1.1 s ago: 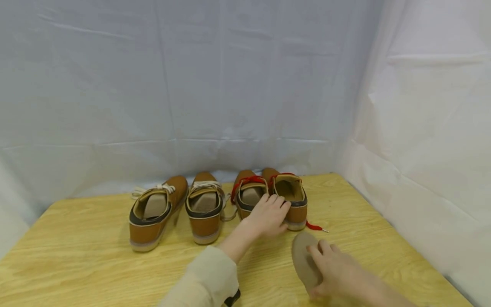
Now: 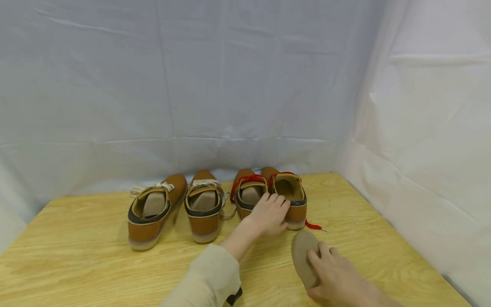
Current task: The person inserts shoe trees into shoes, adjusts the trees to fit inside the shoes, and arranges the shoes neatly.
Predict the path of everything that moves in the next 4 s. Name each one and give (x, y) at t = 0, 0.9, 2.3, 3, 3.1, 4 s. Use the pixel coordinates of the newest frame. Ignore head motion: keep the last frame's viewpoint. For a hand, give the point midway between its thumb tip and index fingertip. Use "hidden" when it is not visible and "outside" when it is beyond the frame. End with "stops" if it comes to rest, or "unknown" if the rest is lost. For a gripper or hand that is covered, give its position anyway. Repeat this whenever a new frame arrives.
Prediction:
beige insole-shaped shoe tree: (310, 261) (308, 257) (311, 248) (328, 211) (325, 208) (306, 191)
right hand: (302, 273) (302, 270) (307, 251) (324, 210) (322, 207) (305, 192)

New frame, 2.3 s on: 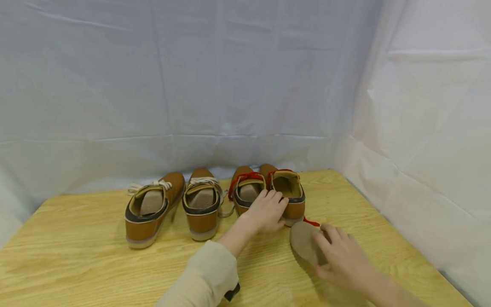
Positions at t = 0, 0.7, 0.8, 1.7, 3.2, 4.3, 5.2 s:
beige insole-shaped shoe tree: (309, 246) (326, 209) (323, 205) (304, 188) (290, 188) (287, 187) (286, 187)
right hand: (305, 248) (322, 208) (320, 204) (303, 189) (287, 186) (282, 184) (280, 183)

